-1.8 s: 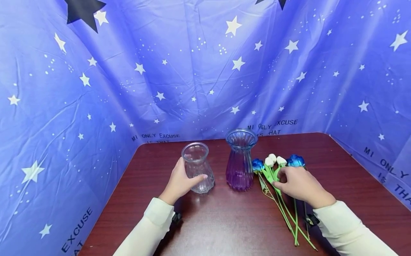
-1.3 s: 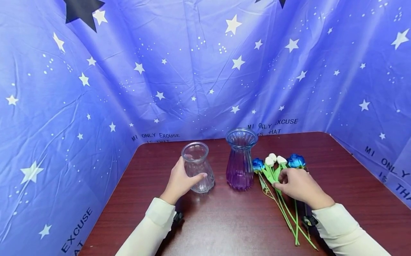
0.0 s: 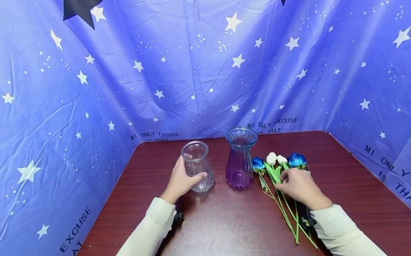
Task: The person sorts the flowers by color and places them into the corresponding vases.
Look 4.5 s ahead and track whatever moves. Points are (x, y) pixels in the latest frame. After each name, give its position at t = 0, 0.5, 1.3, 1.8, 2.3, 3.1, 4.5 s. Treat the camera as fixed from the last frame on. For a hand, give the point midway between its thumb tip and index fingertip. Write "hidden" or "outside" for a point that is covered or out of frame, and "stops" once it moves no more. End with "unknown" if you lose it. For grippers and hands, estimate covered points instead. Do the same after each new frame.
white tulip: (279, 184) (280, 180) (281, 173) (280, 165) (281, 162) (280, 157) (276, 148)
right hand: (284, 186) (286, 181) (287, 175) (286, 167) (288, 164) (288, 156) (280, 148)

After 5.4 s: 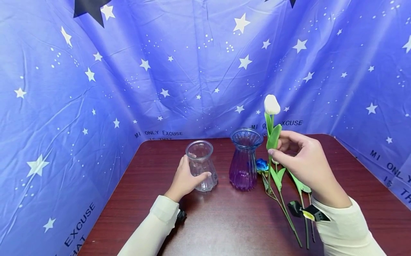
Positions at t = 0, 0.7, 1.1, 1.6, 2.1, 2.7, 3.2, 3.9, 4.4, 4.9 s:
white tulip: (272, 145) (271, 144) (270, 144) (262, 138) (259, 133) (259, 129) (255, 130) (239, 130) (232, 132) (225, 136)
right hand: (275, 145) (275, 145) (276, 147) (269, 143) (266, 133) (266, 130) (259, 131) (242, 132) (236, 134) (228, 140)

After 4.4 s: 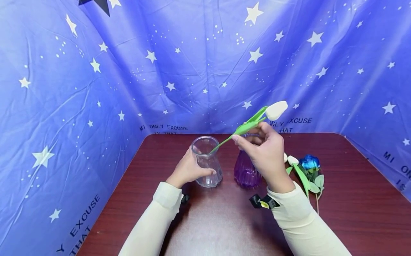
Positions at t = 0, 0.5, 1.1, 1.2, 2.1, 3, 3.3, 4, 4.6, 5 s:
white tulip: (241, 130) (233, 134) (225, 134) (222, 133) (209, 138) (204, 141) (198, 141) stops
right hand: (245, 133) (236, 138) (228, 137) (225, 136) (212, 139) (208, 144) (209, 145) (210, 147) (216, 153) (220, 157)

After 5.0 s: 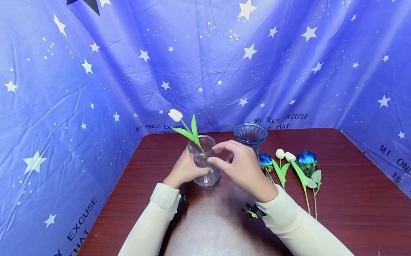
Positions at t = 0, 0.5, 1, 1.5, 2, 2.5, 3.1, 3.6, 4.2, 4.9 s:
right hand: (216, 156) (223, 163) (240, 158) (262, 150) (278, 140) (282, 141) (281, 150) (281, 155) (281, 160) (284, 161)

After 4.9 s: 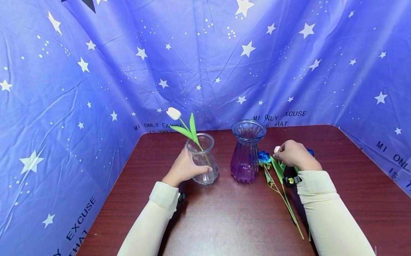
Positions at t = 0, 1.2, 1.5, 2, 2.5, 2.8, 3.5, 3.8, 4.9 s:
white tulip: (281, 178) (282, 178) (281, 178) (281, 178) (281, 178) (281, 178) (283, 176) (284, 175) (285, 161)
right hand: (282, 158) (286, 161) (287, 162) (288, 162) (287, 162) (288, 161) (288, 157) (286, 154) (289, 136)

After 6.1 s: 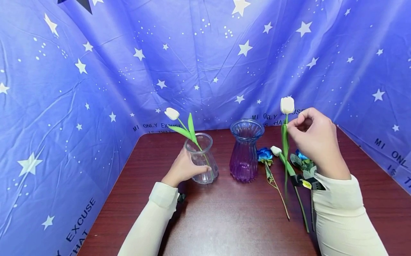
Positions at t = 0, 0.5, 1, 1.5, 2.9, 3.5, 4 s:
white tulip: (286, 148) (285, 144) (285, 140) (283, 136) (270, 133) (266, 133) (258, 135)
right hand: (301, 124) (298, 117) (299, 115) (302, 116) (310, 117) (309, 120) (297, 123)

